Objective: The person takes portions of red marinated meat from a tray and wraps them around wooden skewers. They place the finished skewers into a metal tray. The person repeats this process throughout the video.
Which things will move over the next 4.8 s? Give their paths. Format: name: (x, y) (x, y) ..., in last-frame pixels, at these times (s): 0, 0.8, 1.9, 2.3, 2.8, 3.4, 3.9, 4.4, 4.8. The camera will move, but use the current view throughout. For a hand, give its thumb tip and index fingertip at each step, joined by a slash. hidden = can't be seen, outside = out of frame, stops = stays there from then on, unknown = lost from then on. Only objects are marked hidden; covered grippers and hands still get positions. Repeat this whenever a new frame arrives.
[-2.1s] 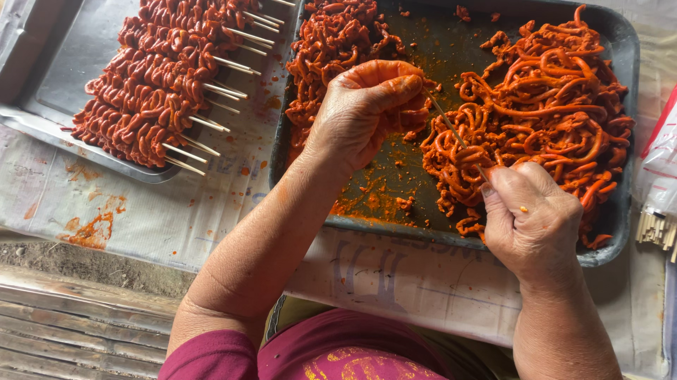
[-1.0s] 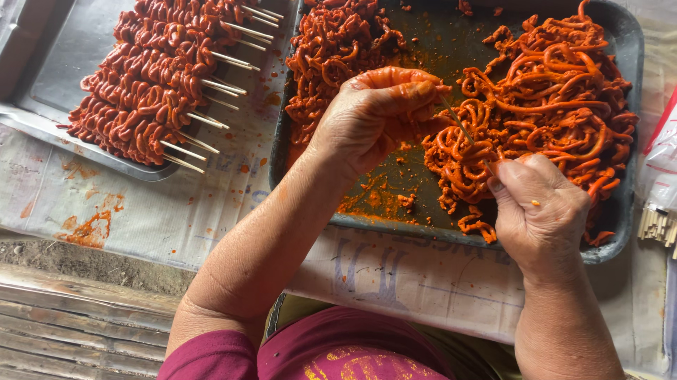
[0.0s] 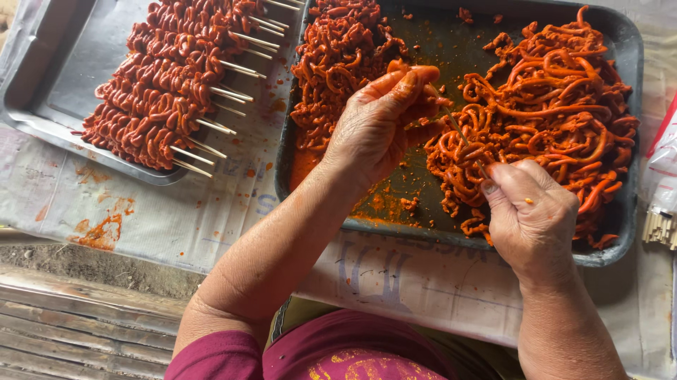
wooden skewer: (476, 150) (480, 160) (477, 162) (468, 169) (483, 141) (476, 147) (476, 151) (475, 155) (470, 157)
red marinated meat strand: (432, 95) (423, 101) (424, 104) (428, 122) (454, 90) (442, 94) (441, 94) (440, 99) (438, 99)
left hand: (412, 76)/(431, 71) (415, 80)/(414, 87) (420, 96)/(418, 86) (429, 118)/(426, 109) (430, 108)/(436, 103) (410, 84)/(427, 79) (411, 79)/(429, 80) (410, 85)/(422, 88) (412, 92)/(427, 87)
right hand: (484, 178)/(490, 171) (486, 180)/(492, 177) (491, 181)/(496, 176) (481, 187)/(484, 181) (498, 171)/(505, 170) (489, 176)/(494, 169) (490, 177)/(495, 176) (488, 179)/(492, 172) (481, 179)/(486, 175)

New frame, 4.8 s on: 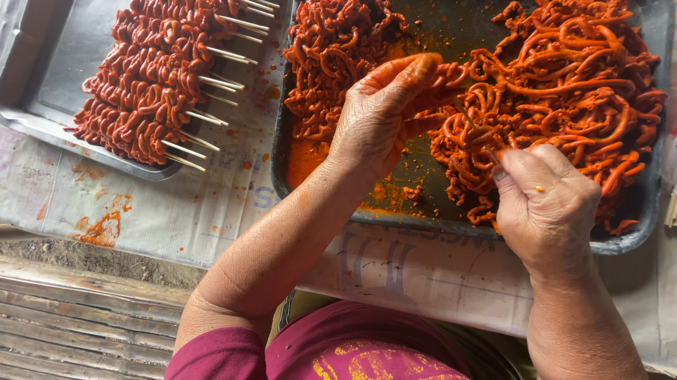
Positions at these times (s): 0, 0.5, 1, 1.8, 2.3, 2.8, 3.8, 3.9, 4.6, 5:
wooden skewer: (483, 140) (464, 132) (463, 120) (468, 132) (482, 125) (478, 122) (473, 127) (471, 130) (611, 100) (587, 109)
red marinated meat strand: (449, 77) (464, 104) (469, 106) (488, 145) (494, 139) (480, 136) (488, 142) (486, 143) (616, 98) (587, 104)
left hand: (420, 70)/(436, 63) (440, 93)/(455, 89) (446, 94)/(460, 91) (479, 151)/(482, 136) (468, 139)/(488, 137) (462, 151)/(477, 146) (475, 152)/(480, 111) (470, 147)/(474, 124) (456, 132)/(466, 124) (460, 135)/(461, 127)
right hand: (495, 165)/(501, 161) (486, 163)/(489, 165) (488, 163)/(493, 161) (507, 173)/(503, 171) (505, 167)/(508, 165) (500, 164)/(503, 160) (497, 167)/(499, 163) (497, 170)/(495, 161) (619, 153)/(617, 151) (600, 153)/(599, 150)

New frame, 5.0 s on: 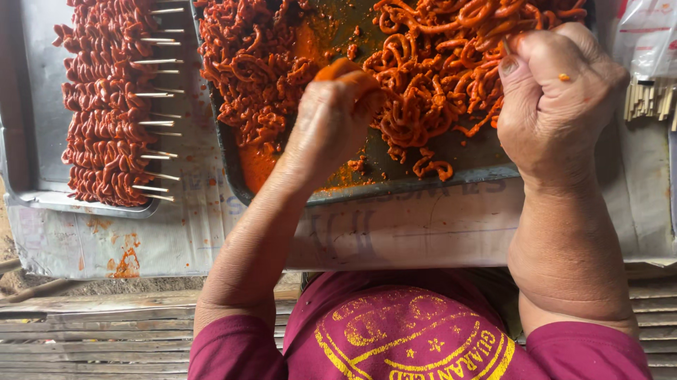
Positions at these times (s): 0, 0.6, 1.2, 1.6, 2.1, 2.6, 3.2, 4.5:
wooden skewer: (497, 23) (506, 33) (510, 35) (453, 32) (439, 59) (433, 59) (438, 45) (474, 19)
red marinated meat strand: (495, 17) (501, 23) (480, 36) (466, 44) (453, 71) (447, 71) (452, 57) (488, 33)
long red marinated meat strand: hidden hidden hidden hidden (327, 94) (323, 97) (318, 100) (345, 60)
left hand: (380, 94)/(378, 85) (314, 61)/outside (319, 48)/(346, 31) (341, 71)/(338, 60) (300, 48)/(297, 57) (333, 94)/(339, 89) (302, 58)/(314, 33) (310, 61)/(327, 39)
right hand: (527, 68)/(522, 66) (529, 72)/(524, 68) (532, 68)/(524, 64) (495, 79)/(495, 74) (470, 99)/(478, 101) (471, 100)/(476, 99) (488, 109)/(489, 101) (513, 95)/(517, 84)

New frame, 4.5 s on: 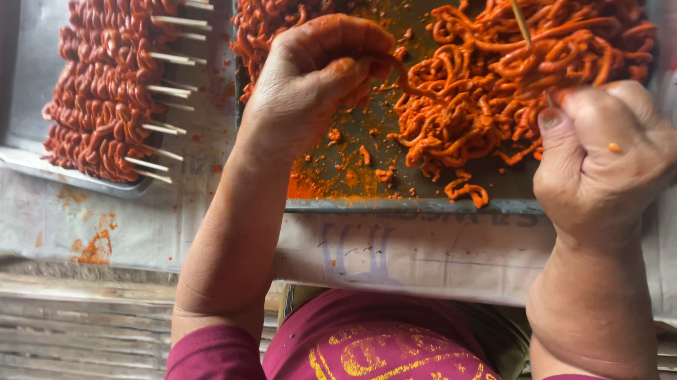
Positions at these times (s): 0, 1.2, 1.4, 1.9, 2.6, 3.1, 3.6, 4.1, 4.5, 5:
wooden skewer: (530, 47) (532, 50) (534, 44) (533, 44) (519, 54) (508, 60) (510, 61) (574, 30) outside outside
red marinated meat strand: (542, 63) (540, 57) (542, 49) (544, 60) (530, 70) (519, 74) (520, 76) (582, 46) outside (664, 20)
long red marinated meat strand: (398, 70) (393, 145) (379, 138) (352, 135) (367, 139) stops
left hand: (362, 66)/(382, 45) (355, 141)/(357, 147) (382, 94)/(379, 90) (372, 74)/(386, 51) (338, 62)/(364, 42) (307, 17)/(306, 15) (353, 43)/(358, 39) (355, 79)/(363, 73) (365, 82)/(362, 76) (350, 88)/(365, 75)
right hand: (557, 128)/(563, 118) (554, 127)/(556, 121) (554, 128)/(556, 123) (559, 127)/(562, 119) (548, 131)/(552, 124) (545, 127)/(547, 121) (546, 130)/(550, 127) (586, 112)/(593, 109) (675, 94)/outside (672, 81)/outside

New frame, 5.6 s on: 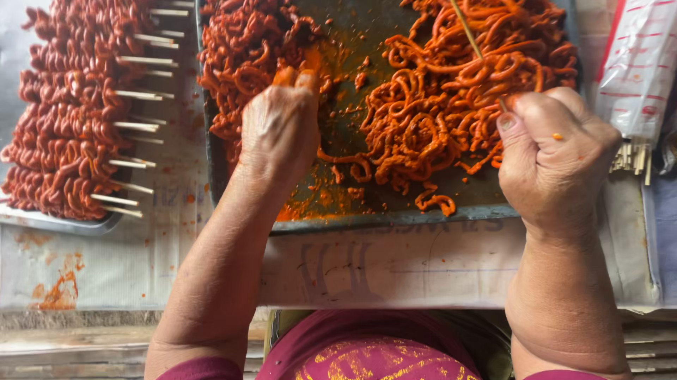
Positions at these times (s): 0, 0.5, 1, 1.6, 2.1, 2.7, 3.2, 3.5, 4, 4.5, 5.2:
wooden skewer: (481, 60) (472, 67) (470, 61) (461, 68) (396, 123) (395, 122) (393, 119) (394, 110) (397, 110) (400, 113) (422, 113)
red marinated meat strand: (492, 76) (483, 81) (481, 76) (472, 83) (411, 133) (409, 131) (405, 126) (410, 119) (413, 120) (414, 123) (426, 117)
long red marinated meat strand: (330, 158) (330, 158) (330, 158) (304, 152) (291, 148) (282, 148) (286, 151) (290, 153) (288, 152) (282, 148) (279, 122)
left hand: (293, 108)/(301, 93) (310, 96)/(319, 86) (324, 115)/(325, 120) (297, 65)/(303, 65) (296, 57)/(302, 38) (299, 57)/(309, 41) (329, 69)/(333, 55) (303, 58)/(337, 75) (292, 49)/(309, 37) (302, 51)/(316, 42) (304, 51)/(310, 32)
right hand: (511, 116)/(514, 116) (505, 124)/(506, 122) (511, 125)/(506, 115) (498, 123)/(498, 121) (439, 153)/(440, 151) (437, 152)/(438, 149) (432, 149)/(436, 148) (432, 142)/(437, 138) (436, 143)/(442, 142) (437, 146)/(441, 141) (451, 140)/(458, 138)

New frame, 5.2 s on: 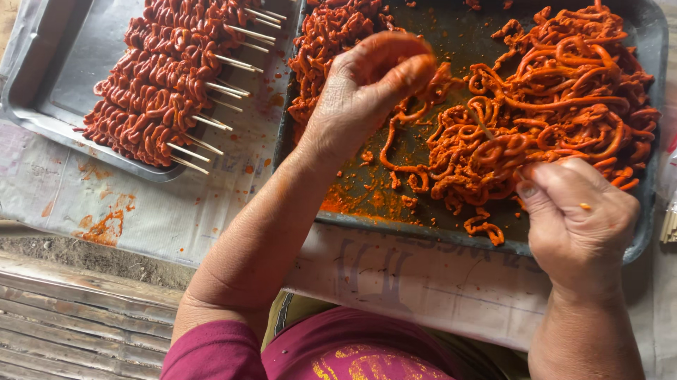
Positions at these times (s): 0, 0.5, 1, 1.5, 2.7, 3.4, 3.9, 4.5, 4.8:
wooden skewer: (500, 148) (495, 148) (491, 150) (495, 134) (491, 147) (479, 148) (480, 150) (481, 143) (476, 145)
red marinated meat strand: (504, 152) (498, 154) (494, 155) (502, 145) (497, 154) (486, 154) stops
long red marinated meat strand: (397, 120) (386, 119) (387, 119) (418, 117) (428, 113) (409, 112) (412, 110) (431, 104) (435, 105)
left hand: (420, 67)/(424, 53) (409, 70)/(416, 56) (420, 82)/(419, 66) (423, 75)/(417, 101) (425, 71)/(414, 22) (401, 73)/(406, 63) (407, 79)/(410, 64) (408, 66)/(413, 108) (412, 77)/(425, 75)
right hand: (521, 179)/(531, 178) (519, 179)/(529, 180) (517, 181)/(526, 181) (518, 175)/(529, 174) (516, 179)/(527, 179) (509, 180)/(515, 179) stops

